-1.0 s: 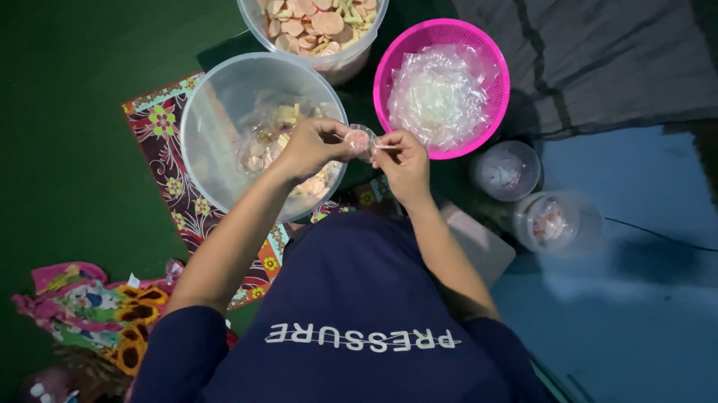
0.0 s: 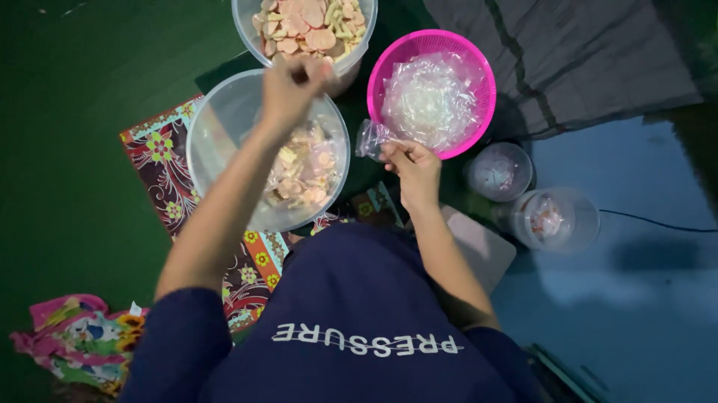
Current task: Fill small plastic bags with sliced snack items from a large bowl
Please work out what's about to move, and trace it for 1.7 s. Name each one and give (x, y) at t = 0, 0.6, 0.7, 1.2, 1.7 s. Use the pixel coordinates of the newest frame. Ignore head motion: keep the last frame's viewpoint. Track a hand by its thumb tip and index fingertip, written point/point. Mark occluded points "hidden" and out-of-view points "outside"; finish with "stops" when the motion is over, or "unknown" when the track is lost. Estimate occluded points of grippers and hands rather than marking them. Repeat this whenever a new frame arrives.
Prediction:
small clear plastic bag: (374, 141) (380, 141) (376, 143) (363, 152) (359, 157)
round pink snack slice: hidden (390, 149) (384, 152) (375, 158) (366, 165)
left hand: (332, 71)/(330, 75) (362, 126)/(365, 114) (361, 132)/(360, 123) (352, 147)/(358, 159) (346, 155)/(353, 156)
right hand: (388, 144)/(390, 144) (391, 148)/(381, 144) (385, 151)/(375, 151) (376, 158)/(383, 153) (375, 158)/(371, 152)

